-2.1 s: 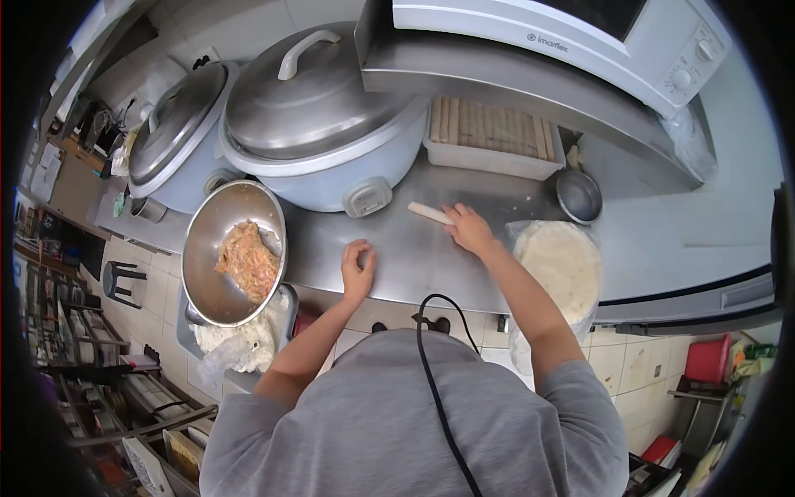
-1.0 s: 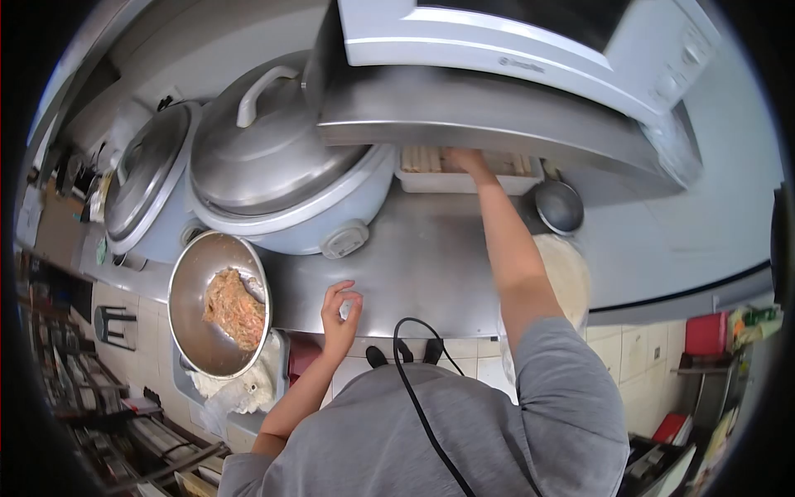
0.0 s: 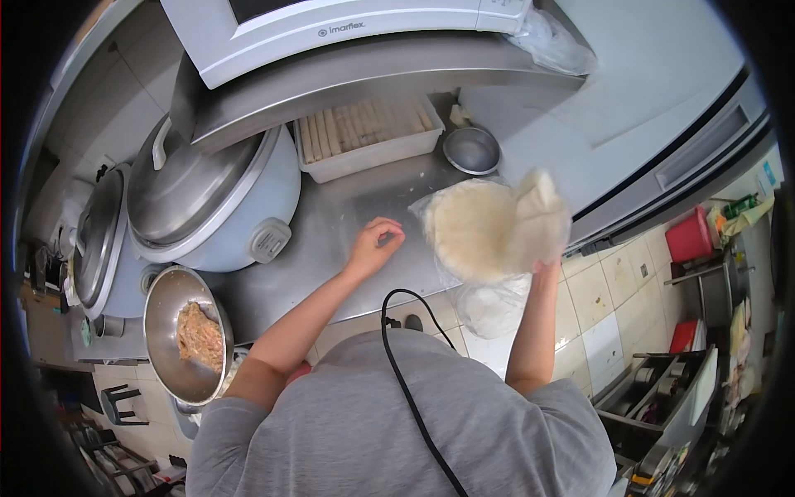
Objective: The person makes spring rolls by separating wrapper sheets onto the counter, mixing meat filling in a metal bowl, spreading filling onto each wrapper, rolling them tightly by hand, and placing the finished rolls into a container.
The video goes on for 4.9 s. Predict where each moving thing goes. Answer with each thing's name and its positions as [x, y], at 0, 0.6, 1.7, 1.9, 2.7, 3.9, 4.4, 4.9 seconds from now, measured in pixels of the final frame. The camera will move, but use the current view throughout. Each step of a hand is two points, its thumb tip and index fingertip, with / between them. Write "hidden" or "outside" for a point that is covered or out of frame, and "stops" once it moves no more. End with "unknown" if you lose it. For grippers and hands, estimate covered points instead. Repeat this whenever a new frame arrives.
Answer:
thin round spring roll wrapper: [537, 226] [541, 168] [344, 251] [349, 248] [357, 254] [359, 244] [362, 242] [343, 264]
thin round spring roll wrapper: [537, 224] [539, 166] [341, 252] [347, 249] [357, 254] [358, 245] [362, 243] [377, 240]
left hand: [400, 237]/[400, 232] [330, 245]/[334, 245] [308, 279]/[307, 267] [309, 275]/[309, 265] [311, 273]/[303, 262] [331, 257]/[335, 253] [338, 268]/[345, 259] [309, 268]/[306, 258]
right hand: [546, 214]/[537, 203] [581, 165]/[568, 147] [322, 280]/[320, 271] [333, 272]/[332, 263] [350, 254]/[349, 245] [338, 249]/[336, 241] [347, 258]/[348, 252] [397, 211]/[399, 210]

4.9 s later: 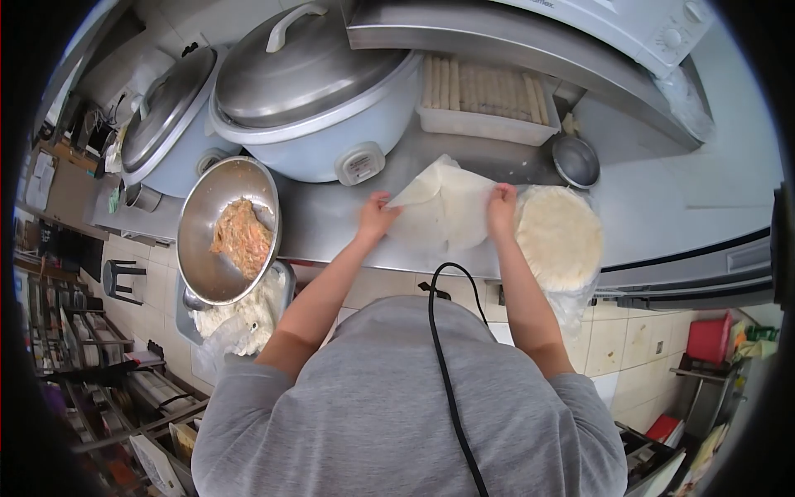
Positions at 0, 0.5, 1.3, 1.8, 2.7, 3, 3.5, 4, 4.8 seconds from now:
thin round spring roll wrapper: [422, 216] [437, 205] [409, 215] [404, 214] [394, 211] [396, 212] [208, 271] stops
thin round spring roll wrapper: [463, 206] [569, 215] [550, 235] [550, 235] [550, 235] [550, 235] [550, 235] hidden hidden
large metal mixing bowl: [229, 231] [229, 231] [229, 231] [229, 231] [229, 231] [229, 231] [229, 231] [247, 228] [249, 228]
left hand: [390, 207]/[389, 196] [384, 192]/[388, 187] [377, 244]/[379, 231] [378, 243]/[380, 230] [404, 249]/[408, 238] [404, 252]/[408, 238] [294, 232]/[288, 220] [201, 280]/[192, 277] [205, 284]/[194, 277]
right hand: [494, 187]/[496, 187] [629, 197]/[628, 193] [452, 218]/[451, 213] [420, 243]/[418, 240] [429, 247]/[427, 243] [422, 239]/[423, 237] [442, 211]/[429, 192] [229, 235]/[228, 236] [227, 243]/[222, 240]

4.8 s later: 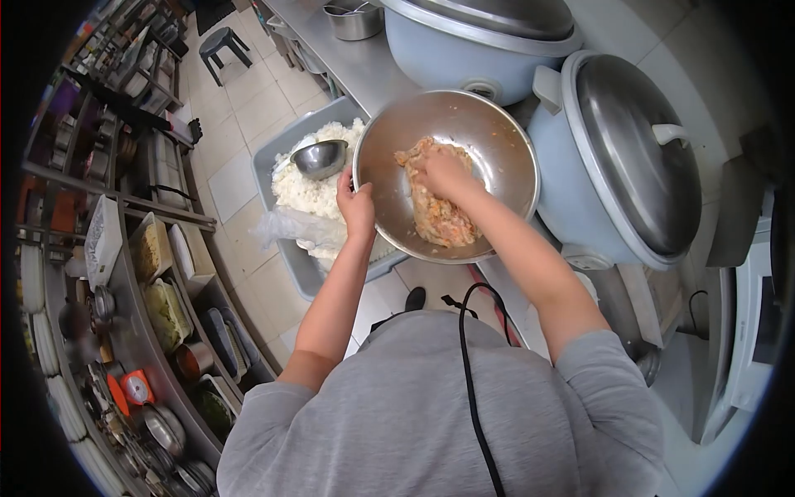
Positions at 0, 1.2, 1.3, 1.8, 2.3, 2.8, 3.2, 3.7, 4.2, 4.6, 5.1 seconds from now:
mound of meat filling: [440, 193] [447, 161] [448, 162] [456, 163] [454, 180] stops
left hand: [368, 187]/[359, 166] [375, 202]/[363, 171] stops
right hand: [421, 170]/[415, 159] [446, 179]/[435, 165] [441, 193]/[432, 182] [407, 218]/[410, 214] [452, 224]/[443, 216] [460, 217]/[464, 214] [447, 232]/[449, 224] [447, 245]/[441, 239] [456, 252]/[443, 232] [455, 251]/[455, 241] [465, 247]/[455, 230]

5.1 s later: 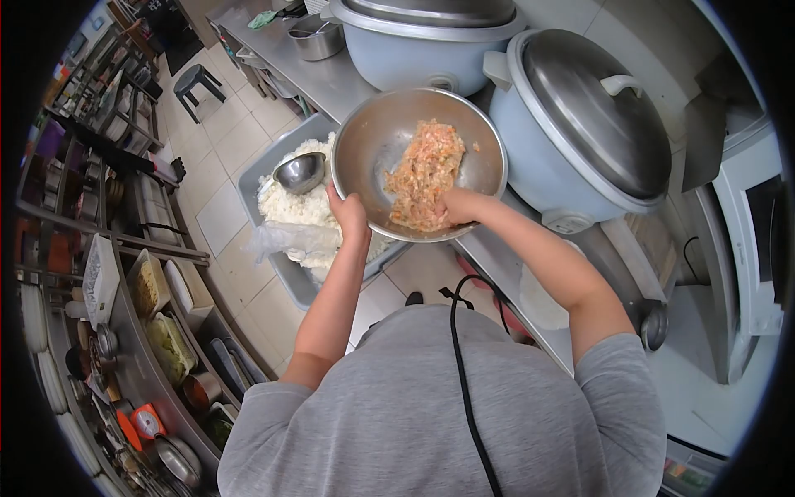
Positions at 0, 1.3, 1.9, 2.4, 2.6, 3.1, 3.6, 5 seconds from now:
small portion of meat filling: hidden [454, 216] [561, 286] [563, 290] [557, 292] [562, 292] [554, 287] [555, 287]
left hand: [357, 197]/[339, 173] [356, 196]/[339, 172] [536, 243]/[546, 229] [559, 292]/[569, 278] [553, 300]/[570, 280] [553, 289]/[562, 282] stops
right hand: [445, 228]/[434, 215] [460, 231]/[460, 226] [578, 275]/[576, 270] [563, 299]/[569, 288] [552, 302]/[560, 285] [563, 302]/[570, 290] [550, 291]/[556, 280] [552, 292]/[557, 281]

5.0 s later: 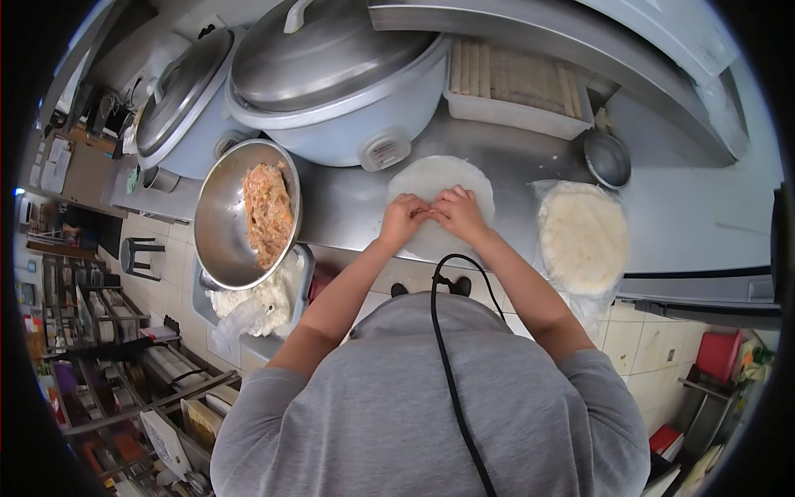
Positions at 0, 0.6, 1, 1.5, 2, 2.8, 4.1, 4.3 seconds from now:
small portion of meat filling: [430, 214] [450, 214] [448, 212] [448, 211] [453, 210] [439, 211] hidden hidden
left hand: [424, 215]/[425, 208] [443, 213]/[444, 205] [457, 212]/[455, 204] [478, 211]/[478, 205] [443, 219]/[448, 185] [403, 214]/[401, 210] [410, 217]/[410, 209] [406, 209]/[402, 202]
right hand: [434, 218]/[433, 205] [458, 220]/[457, 202] [460, 219]/[462, 205] [480, 217]/[481, 207] [490, 210]/[487, 198] [465, 248]/[463, 241] [451, 217]/[451, 206] [455, 219]/[454, 204]

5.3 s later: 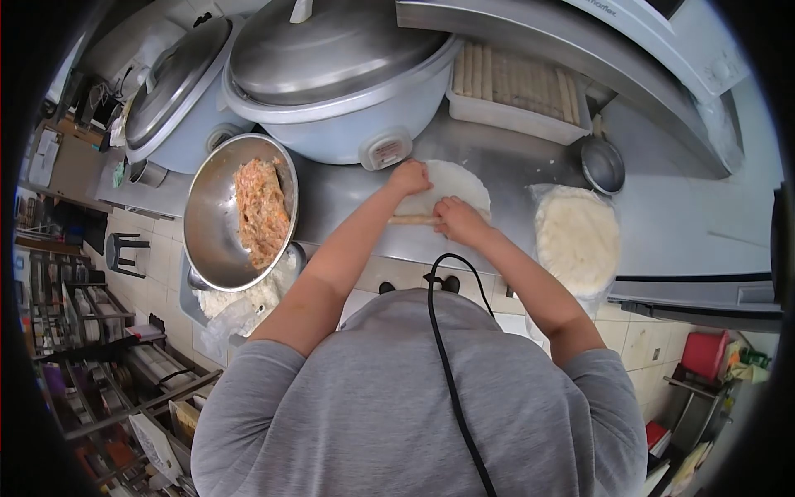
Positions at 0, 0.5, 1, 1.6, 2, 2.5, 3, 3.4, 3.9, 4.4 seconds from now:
thin round spring roll wrapper: [439, 205] [443, 205] [443, 203] [435, 207] [435, 206] [434, 206] [437, 197] [434, 195] [441, 189] [442, 211]
left hand: [428, 190]/[423, 181] [446, 189]/[436, 176] [441, 189]/[433, 169] [414, 227]/[423, 200] [395, 221]/[396, 210] [414, 228]/[417, 220] [415, 208]/[419, 191] [434, 235]/[438, 208] [432, 199]/[434, 186] [431, 222]/[436, 207]
right hand: [438, 231]/[438, 215] [466, 225]/[469, 210] [473, 228]/[477, 212] [426, 230]/[433, 219] [470, 221]/[474, 213] [450, 225]/[446, 213] [460, 210]/[456, 189] [461, 221]/[451, 205] [462, 197]/[461, 188] [584, 174]/[598, 183]

